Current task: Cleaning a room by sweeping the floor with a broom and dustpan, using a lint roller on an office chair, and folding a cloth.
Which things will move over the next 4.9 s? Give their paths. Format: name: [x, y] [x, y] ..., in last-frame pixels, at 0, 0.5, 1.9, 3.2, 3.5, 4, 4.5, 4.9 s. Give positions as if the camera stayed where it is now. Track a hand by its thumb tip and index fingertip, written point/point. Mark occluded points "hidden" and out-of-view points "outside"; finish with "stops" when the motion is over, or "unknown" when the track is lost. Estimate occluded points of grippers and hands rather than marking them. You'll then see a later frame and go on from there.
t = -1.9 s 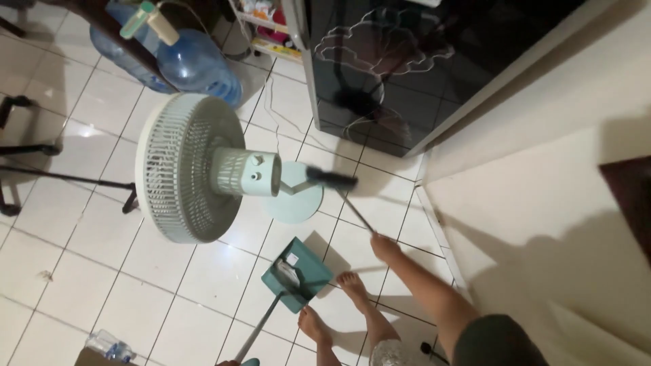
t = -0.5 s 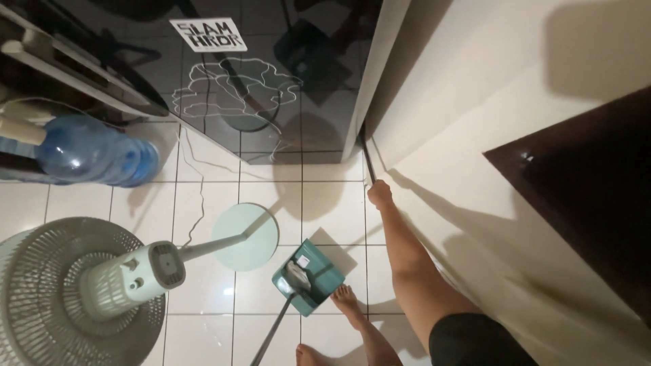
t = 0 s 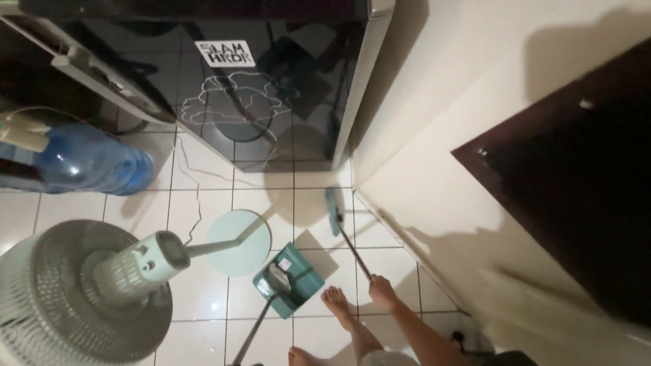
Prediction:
teal broom with metal handle: [334, 211] [334, 199] [157, 361] outside outside outside outside outside
right hand: [374, 282]/[370, 283] [357, 257]/[356, 254] outside outside outside outside outside/[102, 365] outside

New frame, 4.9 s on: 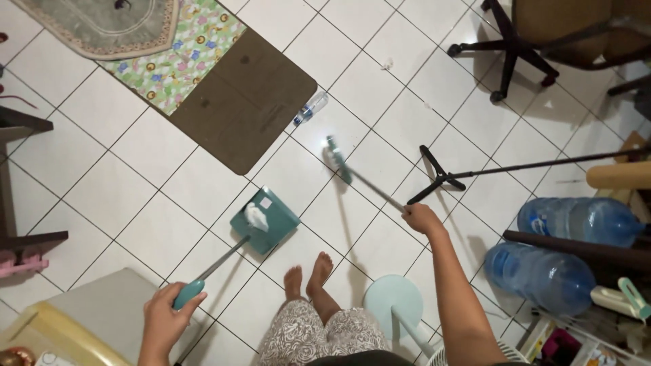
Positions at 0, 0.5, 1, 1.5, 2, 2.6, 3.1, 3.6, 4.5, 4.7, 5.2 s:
teal broom with metal handle: [339, 161] [309, 164] [325, 99] [309, 92] [349, 54] [415, 30] [399, 147] [423, 92] [416, 58] [452, 23] [475, 100]
teal long-handled dustpan: [264, 221] [277, 168] [280, 127] [277, 123] [302, 58] [335, 26] [391, 2] outside outside outside outside
small clear plastic bottle with blue cap: [310, 109] [310, 109] [310, 109] [325, 96] outside stops
left hand: [205, 294]/[194, 295] [252, 215]/[238, 217] [264, 175]/[255, 171] [261, 158]/[251, 162] [276, 111]/[262, 116] [296, 55]/[280, 57] outside outside outside outside outside
right hand: [404, 215]/[406, 221] [364, 202]/[368, 203] [387, 154]/[388, 154] [360, 123]/[361, 125] [401, 108]/[395, 112] [428, 98]/[425, 101] [422, 200]/[416, 201] [391, 127]/[391, 122] [378, 113]/[377, 112] [421, 80]/[412, 85] [444, 113]/[439, 120]

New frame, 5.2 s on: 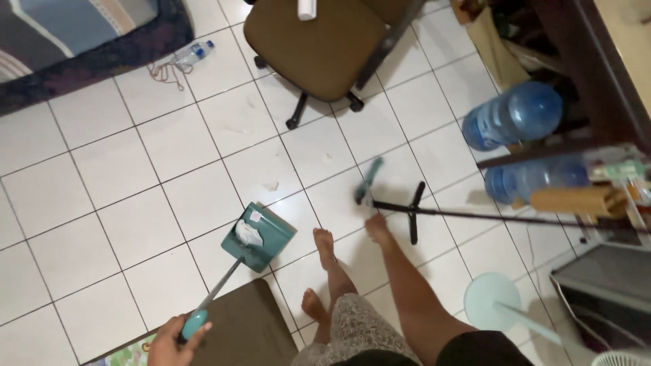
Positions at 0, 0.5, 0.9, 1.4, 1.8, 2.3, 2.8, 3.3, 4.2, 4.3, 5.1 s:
teal broom with metal handle: [368, 181] [292, 136] [267, 232] [244, 150] [227, 273] [196, 180] [83, 327] [169, 173] [58, 262] [81, 227] outside
teal long-handled dustpan: [258, 237] [224, 214] [180, 225] [144, 259] [113, 299] [108, 339] [134, 350] [73, 343] [5, 317] outside outside
left hand: [207, 325]/[194, 327] [202, 300]/[193, 304] [167, 323]/[155, 348] outside outside outside outside outside [26, 346]/[21, 346] [10, 342]/[13, 339] outside
right hand: [368, 222]/[371, 225] [363, 189]/[358, 190] [334, 209]/[341, 212] [319, 165]/[325, 167] [288, 229]/[296, 227] [258, 195]/[266, 192] [167, 275]/[177, 273] [233, 156]/[240, 156] [125, 216]/[132, 211] [150, 192]/[158, 189] [69, 217]/[80, 215]

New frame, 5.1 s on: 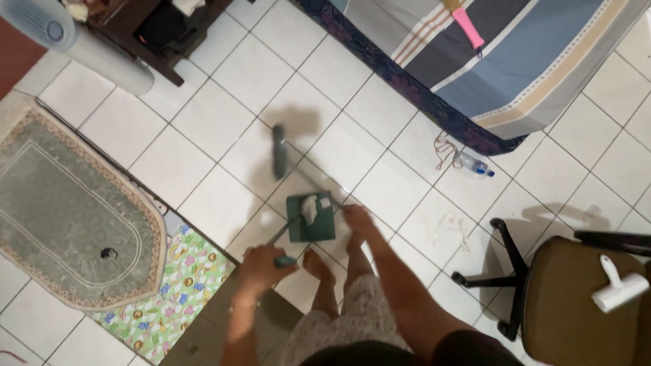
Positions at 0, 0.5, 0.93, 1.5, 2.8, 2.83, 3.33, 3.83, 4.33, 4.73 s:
teal broom with metal handle: [279, 151] [340, 170] [422, 174] [328, 117] [500, 181] [500, 180] [528, 148] [434, 207] [456, 194] [528, 176]
teal long-handled dustpan: [310, 217] [334, 214] [314, 210] [290, 194] [371, 135] stops
thin pinkish cord: [447, 151] [447, 151] [447, 151] [447, 151] [447, 151] [447, 151] [447, 151] [447, 151] [452, 150] [523, 141]
left hand: [298, 266]/[283, 265] [309, 281]/[295, 276] [300, 262]/[286, 260] [288, 209]/[274, 201] [436, 84]/[434, 69] [445, 85]/[444, 73] [431, 159]/[428, 159] [431, 163]/[427, 165] [441, 163]/[440, 167] [510, 157]/[508, 156]
right hand: [344, 211]/[344, 211] [397, 230]/[398, 232] [426, 238]/[427, 240] [364, 172]/[361, 173] [486, 233]/[487, 232] [487, 228]/[486, 227] [534, 195]/[531, 196] [373, 217]/[380, 218] [406, 223]/[406, 223] [519, 208]/[513, 210]

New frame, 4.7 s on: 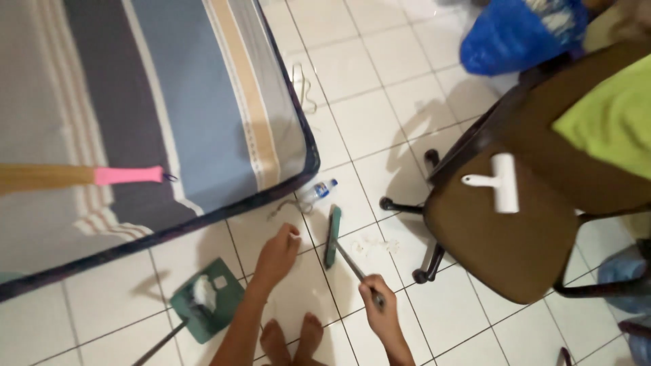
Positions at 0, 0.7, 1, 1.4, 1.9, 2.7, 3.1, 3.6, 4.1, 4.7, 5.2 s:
teal broom with metal handle: [332, 237] [387, 348] [427, 343] [443, 228] [453, 67] outside outside outside outside outside [368, 56]
thin pinkish cord: [289, 208] [363, 260] [353, 240] [444, 179] [474, 50] outside outside outside outside outside [401, 45]
left hand: [298, 239]/[298, 235] [231, 223]/[232, 202] [243, 236]/[247, 239] [281, 196]/[285, 201] [355, 133]/[357, 130] [348, 81]/[347, 83] [323, 60]/[322, 63] [321, 53]/[320, 58] [323, 64]/[322, 69] [328, 89]/[330, 93] [327, 114]/[326, 118]
right hand: [362, 282]/[360, 290] [417, 282]/[418, 284] [467, 253]/[468, 257] [492, 168]/[501, 171] [519, 11]/[531, 13] outside outside outside outside outside [460, 51]/[465, 58]

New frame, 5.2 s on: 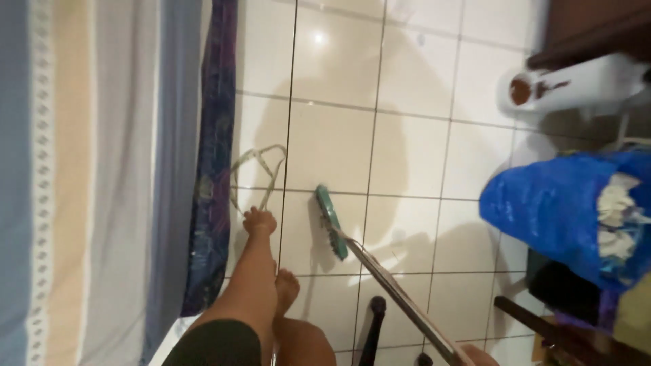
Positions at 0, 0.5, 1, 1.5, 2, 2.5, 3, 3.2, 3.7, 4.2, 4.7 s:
teal broom with metal handle: [332, 223] [330, 199] [354, 236] outside outside hidden hidden hidden hidden outside hidden
thin pinkish cord: [374, 261] [362, 237] [386, 271] hidden hidden hidden hidden hidden hidden hidden hidden
pale yellow measuring tape: [257, 178] [262, 183] [310, 257] hidden hidden hidden hidden hidden hidden hidden hidden
left hand: [268, 219]/[268, 217] [279, 222]/[275, 217] [292, 247]/[303, 236] outside unknown
right hand: [441, 350]/[444, 354] [417, 314]/[418, 312] [416, 297]/[412, 301] outside unknown

